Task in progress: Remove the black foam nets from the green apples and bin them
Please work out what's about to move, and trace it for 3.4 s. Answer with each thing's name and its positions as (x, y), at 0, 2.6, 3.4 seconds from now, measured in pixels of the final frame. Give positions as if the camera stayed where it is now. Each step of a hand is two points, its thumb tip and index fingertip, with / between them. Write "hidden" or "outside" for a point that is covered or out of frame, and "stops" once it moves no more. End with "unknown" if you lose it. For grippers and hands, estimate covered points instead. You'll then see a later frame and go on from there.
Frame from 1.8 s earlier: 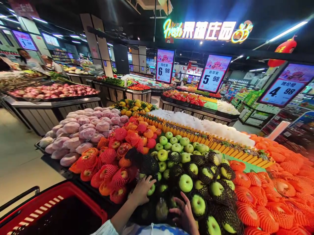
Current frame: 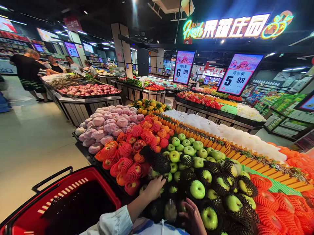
left hand: (158, 199)/(164, 185) (201, 209)/(203, 177) (189, 233)/(186, 228)
right hand: (194, 209)/(186, 200) (206, 223)/(205, 214) (201, 228)/(207, 231)

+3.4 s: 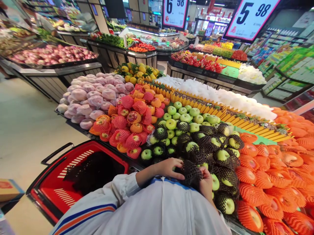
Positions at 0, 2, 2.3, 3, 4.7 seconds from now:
plastic-wrapped green apple: (153, 140) (153, 140) (153, 140) (151, 138) (141, 134)
black foam net: (190, 173) hidden (175, 145) (162, 131) hidden
left hand: (185, 178)/(183, 175) (151, 143)/(155, 134) (151, 144)/(155, 134) (152, 143)/(155, 133) (142, 139)/(143, 131)

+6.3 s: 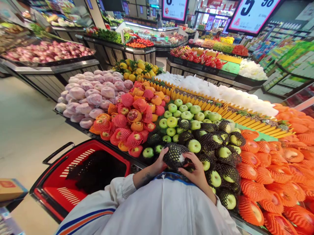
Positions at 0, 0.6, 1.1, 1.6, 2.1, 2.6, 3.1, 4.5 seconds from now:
plastic-wrapped green apple: (174, 156) (173, 153) (172, 152) (180, 160) (191, 154) (185, 158) (176, 149) hidden
black foam net: (175, 156) (172, 152) (172, 152) (181, 160) (192, 160) (186, 162) (177, 149) hidden
left hand: (168, 147)/(176, 150) (165, 142)/(175, 146) (163, 142)/(174, 146) unknown
right hand: (179, 168)/(182, 156) (181, 165)/(180, 164) (185, 161)/(185, 161) (176, 170)/(186, 148) (194, 162)/(193, 150) (196, 163)/(185, 155) (188, 161)/(185, 149) (181, 168)/(181, 165)

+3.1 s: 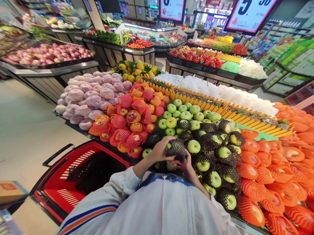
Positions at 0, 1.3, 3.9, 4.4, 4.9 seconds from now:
plastic-wrapped green apple: (175, 150) hidden (161, 131) stops
black foam net: (176, 150) hidden (161, 131) stops
green apple: (171, 122) (171, 122) hidden (172, 147) (185, 157)
black foam net: hidden hidden (192, 152) (196, 159) (191, 166)
left hand: (176, 156)/(176, 139) (167, 135)/(166, 119) unknown
right hand: (187, 161)/(184, 149) (181, 168)/(181, 165) (201, 157)/(202, 155) (210, 159)/(203, 156) (189, 166)/(192, 154)

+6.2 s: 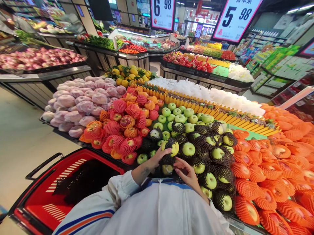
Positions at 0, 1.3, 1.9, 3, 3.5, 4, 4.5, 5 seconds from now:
green apple: (171, 148) (165, 120) stops
black foam net: (169, 151) hidden (165, 123) stops
black foam net: hidden hidden (225, 144) (191, 171) (188, 175) (191, 162) (195, 151) (184, 142)
left hand: (172, 149)/(173, 143) (172, 128)/(163, 116) (136, 153)/(129, 144) (185, 169)/(184, 173) (182, 186)/(179, 186) (177, 147)/(181, 145) (166, 140)/(168, 135) (167, 141)/(168, 131)
right hand: (176, 169)/(175, 159) (180, 163)/(178, 160) (217, 143)/(218, 138) (196, 170)/(194, 179) (190, 173)/(187, 173) unknown

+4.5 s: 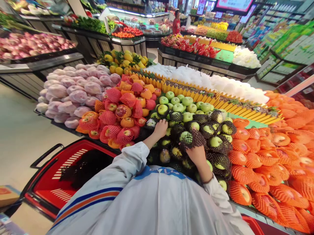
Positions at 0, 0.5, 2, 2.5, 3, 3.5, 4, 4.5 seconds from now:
black foam net: (191, 139) (181, 131) (167, 143) (168, 144) (166, 147) (173, 151) (179, 150) (176, 146)
green apple: hidden (165, 124) (167, 145) (169, 145) (167, 144) (173, 150) (177, 150) (176, 146)
right hand: (183, 141)/(190, 128) (177, 135)/(177, 128) (168, 161)/(177, 140) (173, 153)/(175, 150) (173, 157)/(170, 153) (173, 157)/(178, 143) (180, 154)/(182, 143) (175, 153)/(183, 140)

